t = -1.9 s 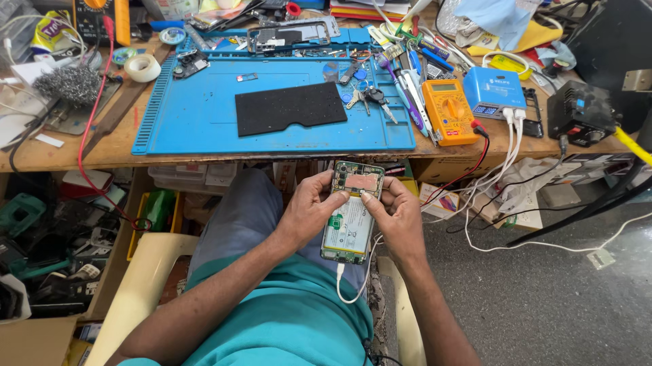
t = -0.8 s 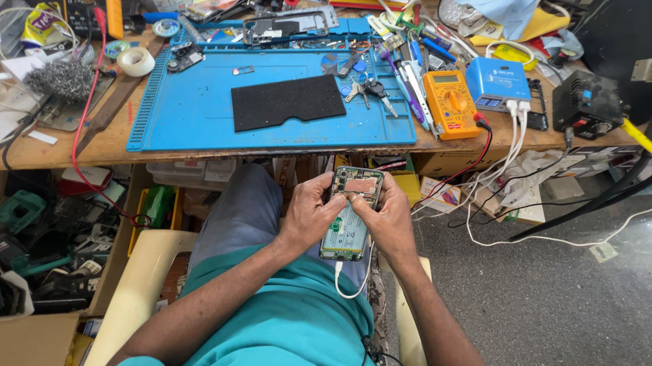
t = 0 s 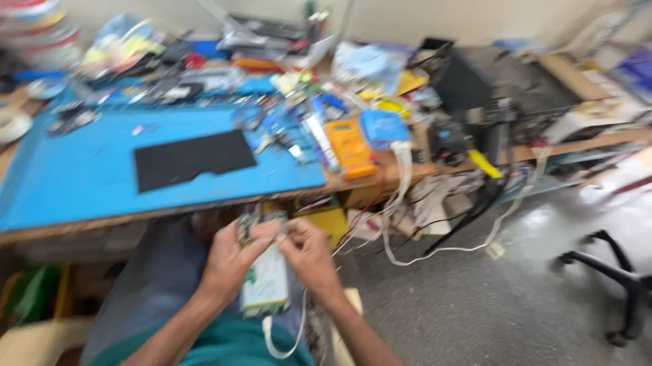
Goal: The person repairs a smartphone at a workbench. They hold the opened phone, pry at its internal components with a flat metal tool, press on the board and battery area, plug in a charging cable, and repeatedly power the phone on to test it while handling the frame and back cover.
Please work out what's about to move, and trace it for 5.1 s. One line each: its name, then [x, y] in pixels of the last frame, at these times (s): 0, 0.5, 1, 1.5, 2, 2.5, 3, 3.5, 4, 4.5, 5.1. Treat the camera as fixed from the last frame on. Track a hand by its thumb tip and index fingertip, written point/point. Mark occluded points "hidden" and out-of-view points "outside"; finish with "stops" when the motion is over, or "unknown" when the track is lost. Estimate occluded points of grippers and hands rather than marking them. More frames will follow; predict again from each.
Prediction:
opened smartphone: [264, 264] [268, 267] [271, 273] [280, 267] [287, 259] [288, 261] [267, 245] [189, 209] [196, 211] [138, 172] [164, 133]
white charging cable: [300, 333] [300, 333] [300, 333] [300, 333] [300, 333] [300, 333] [300, 333] [275, 267] [270, 261] [326, 132] [326, 132]
left hand: [268, 239]/[272, 225] [273, 241]/[275, 232] [266, 249]/[273, 236] [269, 252]/[274, 238] [277, 277]/[286, 264] [281, 277]/[285, 266] [263, 264]/[271, 243] [214, 239]/[196, 206] [217, 236]/[201, 206] [152, 193]/[149, 172] [96, 175]/[85, 136]
right hand: [279, 240]/[275, 233] [279, 241]/[276, 235] [276, 246]/[275, 241] [288, 240]/[286, 235] [296, 232]/[294, 228] [296, 237]/[292, 229] [302, 219]/[297, 208] [246, 262]/[254, 242] [248, 258]/[255, 243] [273, 225]/[285, 187] [189, 160]/[181, 111]

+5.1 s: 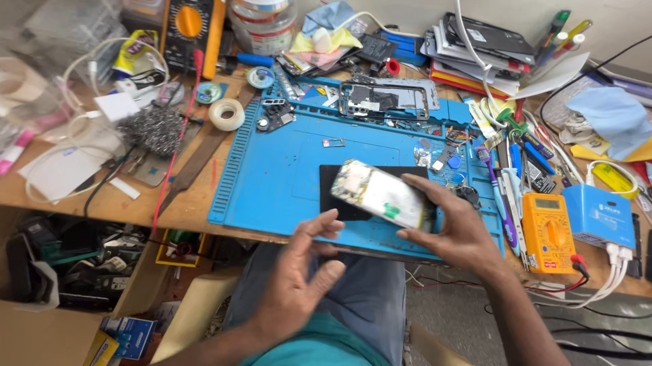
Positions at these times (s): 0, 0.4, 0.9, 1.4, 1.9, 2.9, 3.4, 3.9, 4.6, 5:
opened smartphone: [383, 196] [361, 185] [353, 186] [355, 185] [352, 186] [358, 183] [349, 182] stops
left hand: [347, 268]/[338, 212] [327, 213]/[333, 175] [322, 206]/[325, 172] [321, 206]/[326, 167] [320, 205]/[324, 173] [320, 207]/[324, 170] stops
right hand: [401, 236]/[408, 177] [376, 191]/[365, 168] [357, 183]/[326, 159] [359, 171]/[328, 151] [351, 179]/[323, 162] [354, 152]/[358, 155] [358, 172]/[346, 159] [357, 176]/[343, 162] [356, 175]/[328, 158] [370, 184]/[344, 168]

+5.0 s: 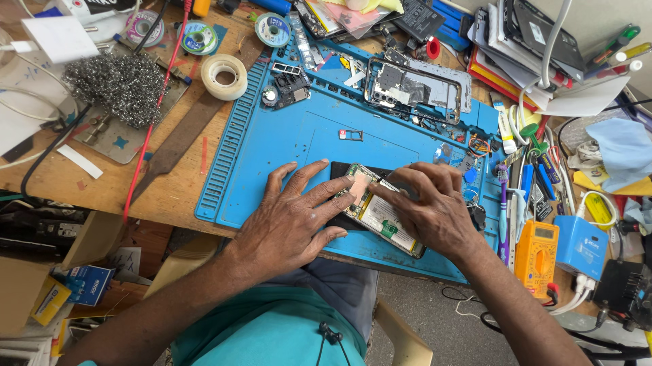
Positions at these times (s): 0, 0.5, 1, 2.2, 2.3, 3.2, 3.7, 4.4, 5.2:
opened smartphone: [377, 210] [382, 210] [401, 212] [401, 212] [401, 212] [399, 211] [392, 208] [393, 207] [397, 211]
purple and teal toothbrush: [503, 213] [503, 213] [503, 213] [524, 216] [571, 203] [398, 224] [392, 203] [385, 214] [477, 200]
left hand: [340, 238]/[355, 193] [339, 228]/[359, 173] [367, 250]/[377, 177] [337, 230]/[349, 190] [334, 231]/[358, 191] [381, 194]/[381, 180] [374, 189]/[375, 174] [374, 185]/[377, 170] [393, 164]/[392, 147]
right hand: [394, 207]/[371, 189] [402, 220]/[381, 197] [457, 223]/[467, 197] [538, 204]/[544, 203] [585, 201]/[580, 189] [412, 269]/[407, 221] [417, 246]/[401, 203] [406, 244]/[383, 206] [478, 219]/[486, 192]

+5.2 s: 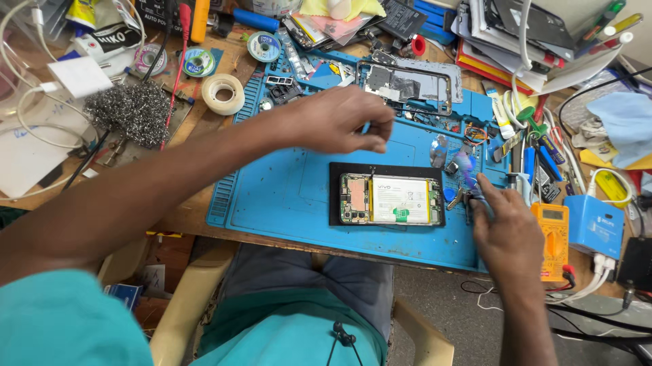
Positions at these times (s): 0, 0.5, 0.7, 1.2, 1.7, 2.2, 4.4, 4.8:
opened smartphone: [390, 200] [376, 199] [372, 197] [369, 196] [379, 198] [378, 201] [389, 198] [389, 198]
white charging cable: [581, 295] [581, 295] [581, 295] [581, 295] [581, 295] [581, 295] [581, 295] [592, 317]
purple and teal toothbrush: [473, 185] [432, 199] stops
left hand: [381, 156]/[379, 141] [346, 231]/[353, 188] [342, 229]/[349, 188] [341, 227]/[347, 189] [338, 219]/[359, 182] [342, 224]/[357, 176] [411, 306]/[436, 290] [392, 293]/[401, 288]
right hand: [475, 203]/[480, 176] [382, 212]/[370, 185] [379, 211]/[366, 184] [376, 207]/[365, 182] [394, 218]/[397, 186] [389, 185]/[381, 171] [513, 342]/[508, 335] [568, 316]/[570, 317]

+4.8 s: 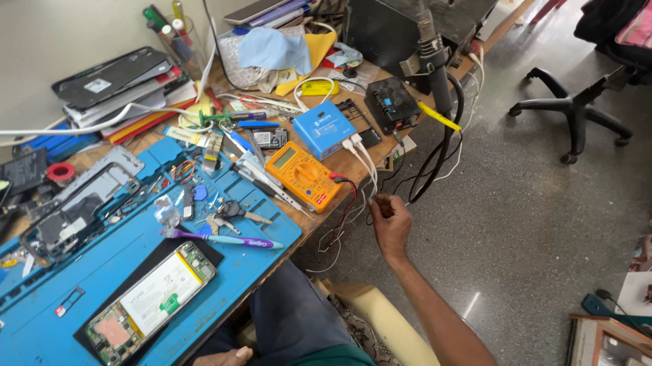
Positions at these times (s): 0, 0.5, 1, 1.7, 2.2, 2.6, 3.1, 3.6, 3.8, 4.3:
white charging cable: [369, 193] [372, 194] [368, 197] [384, 194] [370, 198] [387, 225] [420, 283] [398, 318] [352, 328] [337, 293]
left hand: [253, 344]/[252, 333] [258, 339]/[261, 323] [256, 345]/[259, 319] [261, 341]/[262, 311] [255, 347]/[250, 317] [296, 324]/[286, 286] [347, 316]/[360, 312] outside/[371, 359] [301, 326]/[306, 312] [232, 316]/[227, 309]
right hand: [370, 202]/[374, 199] [376, 201]/[373, 192] [361, 203]/[362, 198] [386, 202]/[386, 206] [359, 207]/[361, 202] [348, 276]/[348, 277] [456, 258]/[458, 267] [454, 240]/[440, 208] [388, 249]/[373, 227] [285, 298]/[272, 301]

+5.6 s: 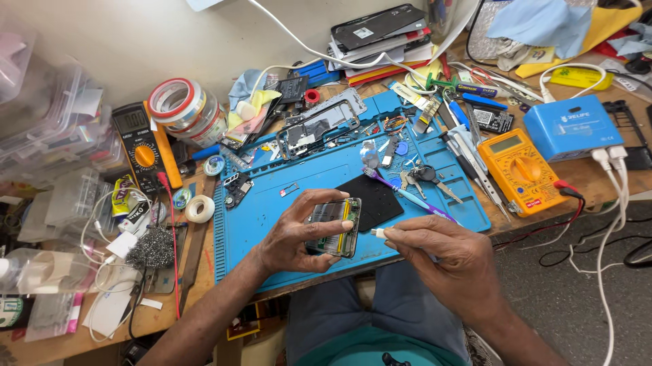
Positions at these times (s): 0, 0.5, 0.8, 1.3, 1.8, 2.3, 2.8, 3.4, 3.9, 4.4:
opened smartphone: [332, 226] [337, 229] [335, 229] [351, 227] [385, 244] outside outside [495, 353] [503, 319] [502, 291]
white charging cable: [601, 280] [593, 290] [579, 274] [562, 282] [541, 282] [521, 259] stops
left hand: [336, 258]/[349, 227] [338, 262]/[354, 234] [339, 264]/[364, 238] [343, 259]/[376, 235] [366, 272]/[398, 238] [457, 333]/[458, 272] outside [479, 343]/[476, 318] [497, 301]/[495, 278] [488, 263]/[489, 249]
right hand: [396, 245]/[388, 231] [384, 246]/[375, 230] [401, 255]/[381, 234] [405, 250]/[392, 235] [425, 293]/[426, 267] [485, 343]/[491, 351] outside [481, 357]/[479, 343] [486, 327]/[484, 310] [487, 312]/[482, 293]

